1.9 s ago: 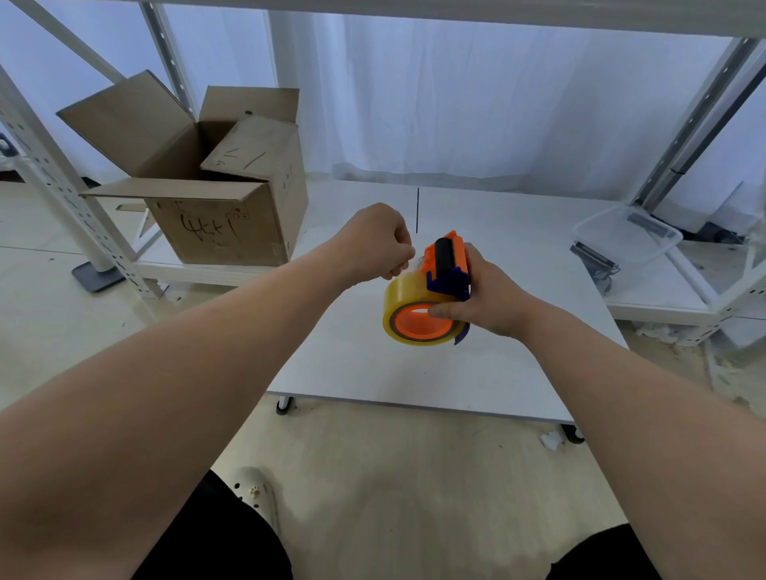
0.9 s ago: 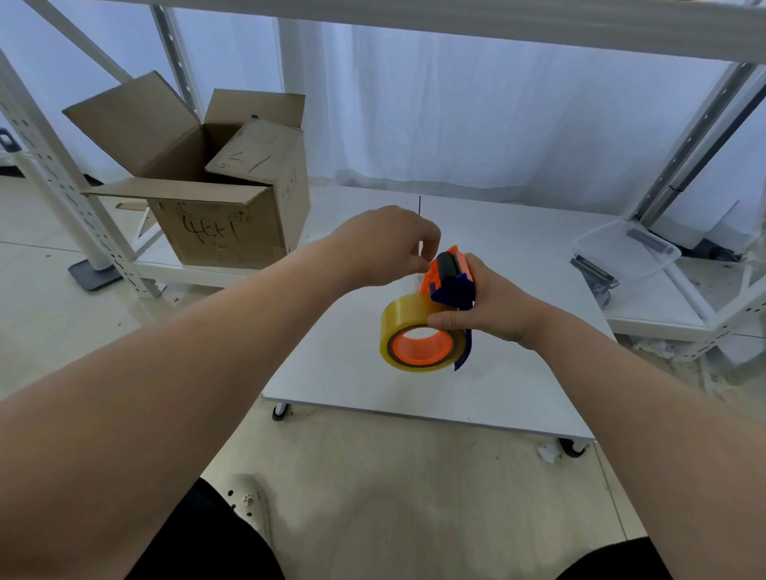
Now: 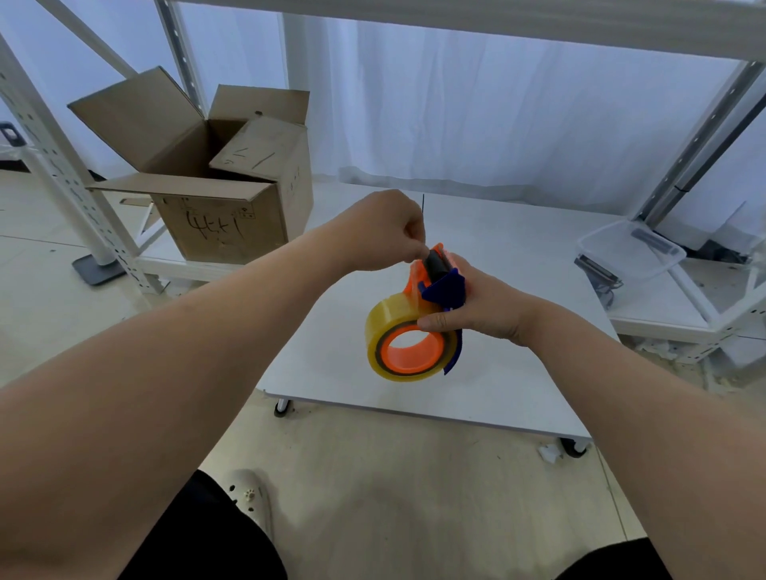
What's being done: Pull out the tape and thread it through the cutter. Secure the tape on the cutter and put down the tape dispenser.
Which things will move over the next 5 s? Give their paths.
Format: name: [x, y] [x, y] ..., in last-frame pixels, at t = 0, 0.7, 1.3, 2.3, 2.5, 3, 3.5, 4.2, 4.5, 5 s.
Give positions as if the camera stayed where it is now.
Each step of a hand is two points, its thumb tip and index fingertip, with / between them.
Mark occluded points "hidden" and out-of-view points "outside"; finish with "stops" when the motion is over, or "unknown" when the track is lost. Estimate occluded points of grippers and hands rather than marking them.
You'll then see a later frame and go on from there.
orange and blue tape dispenser with yellowish tape roll: [419, 321] [419, 317] [414, 323] [414, 332] [418, 328] [421, 330] [419, 329] [424, 333] stops
left hand: [427, 245]/[416, 250] [399, 248]/[398, 256] [413, 270]/[414, 275] [426, 249]/[421, 266] [401, 235]/[397, 245] [462, 305]/[430, 270] [457, 301]/[422, 277] [462, 316]/[431, 284] stops
right hand: [414, 326]/[413, 269] [399, 322]/[422, 275] [415, 346]/[422, 286] [425, 284]/[432, 290] [432, 280]/[439, 286] [437, 275]/[443, 283] [451, 277]/[453, 286] [450, 281]/[456, 285] [451, 274]/[456, 282] [460, 270]/[464, 278]

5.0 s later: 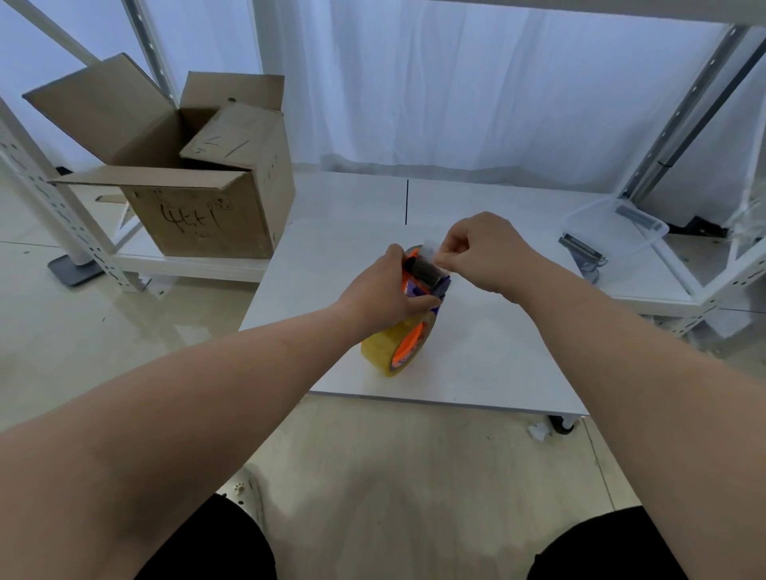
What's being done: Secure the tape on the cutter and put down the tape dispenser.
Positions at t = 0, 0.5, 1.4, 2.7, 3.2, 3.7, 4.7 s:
orange and blue tape dispenser with yellowish tape roll: [406, 321] [407, 316] [392, 318] [384, 331] [399, 312] [417, 300] [437, 316]
left hand: [442, 296]/[410, 267] [442, 303]/[416, 258] [418, 256]/[405, 258] [404, 246]/[395, 250] [413, 240]/[409, 239] [406, 234]/[402, 230] [399, 269]/[385, 270]
right hand: [437, 249]/[442, 257] [441, 249]/[445, 255] [412, 275]/[428, 279] [415, 265]/[415, 266] [413, 325]/[401, 275] [407, 306]/[414, 258] [429, 325]/[433, 275]

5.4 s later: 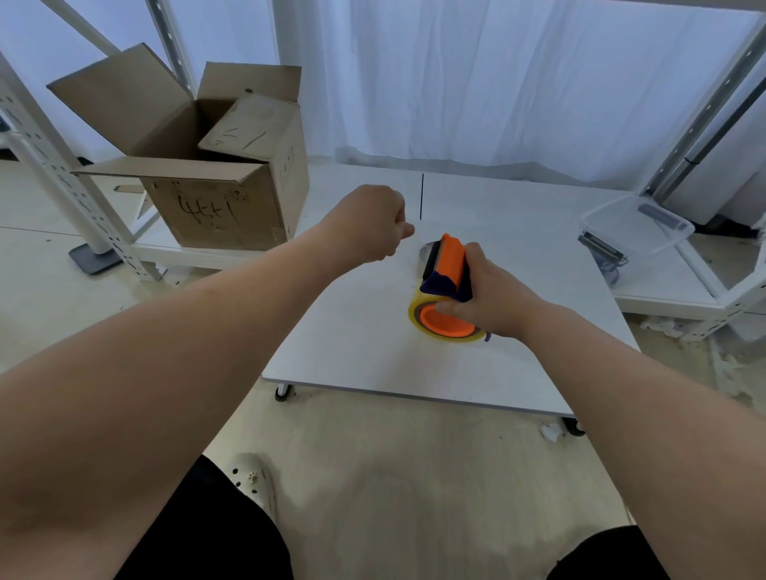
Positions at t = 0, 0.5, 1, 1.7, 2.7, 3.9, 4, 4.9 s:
orange and blue tape dispenser with yellowish tape roll: [446, 297] [437, 312] [433, 294] [435, 296] [443, 303] [429, 311] [429, 311] [422, 311]
left hand: [411, 218]/[398, 231] [398, 204]/[391, 217] [414, 201]/[414, 213] [439, 172]/[422, 213] [479, 273]/[443, 250] [459, 291]/[421, 263] [459, 291]/[421, 262] [459, 284]/[429, 246]
right hand: [434, 302]/[450, 251] [427, 324]/[440, 266] [415, 308]/[440, 226] [449, 220]/[448, 227] [475, 222]/[472, 236] [478, 206]/[474, 221] [477, 210]/[472, 222] [471, 208]/[463, 218]

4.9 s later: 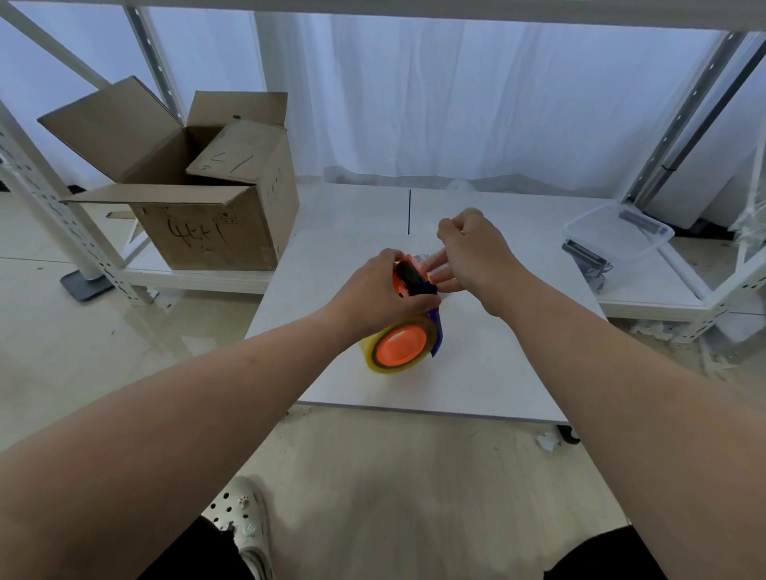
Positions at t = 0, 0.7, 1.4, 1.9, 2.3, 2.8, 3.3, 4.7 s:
orange and blue tape dispenser with yellowish tape roll: [405, 323] [423, 327] [399, 333] [392, 332] [384, 337] [383, 335] [377, 336] [488, 287]
left hand: [439, 295]/[409, 259] [435, 303]/[408, 274] [383, 320]/[366, 273] [368, 326]/[374, 281] [345, 333]/[364, 296] [342, 332]/[363, 299] [342, 323]/[360, 296] [467, 264]/[467, 248]
right hand: [446, 220]/[440, 231] [451, 254]/[448, 259] [407, 250]/[400, 253] [408, 299]/[410, 303] [384, 308]/[392, 309] [397, 317]/[412, 315] [384, 327]/[372, 294] [506, 278]/[509, 267]

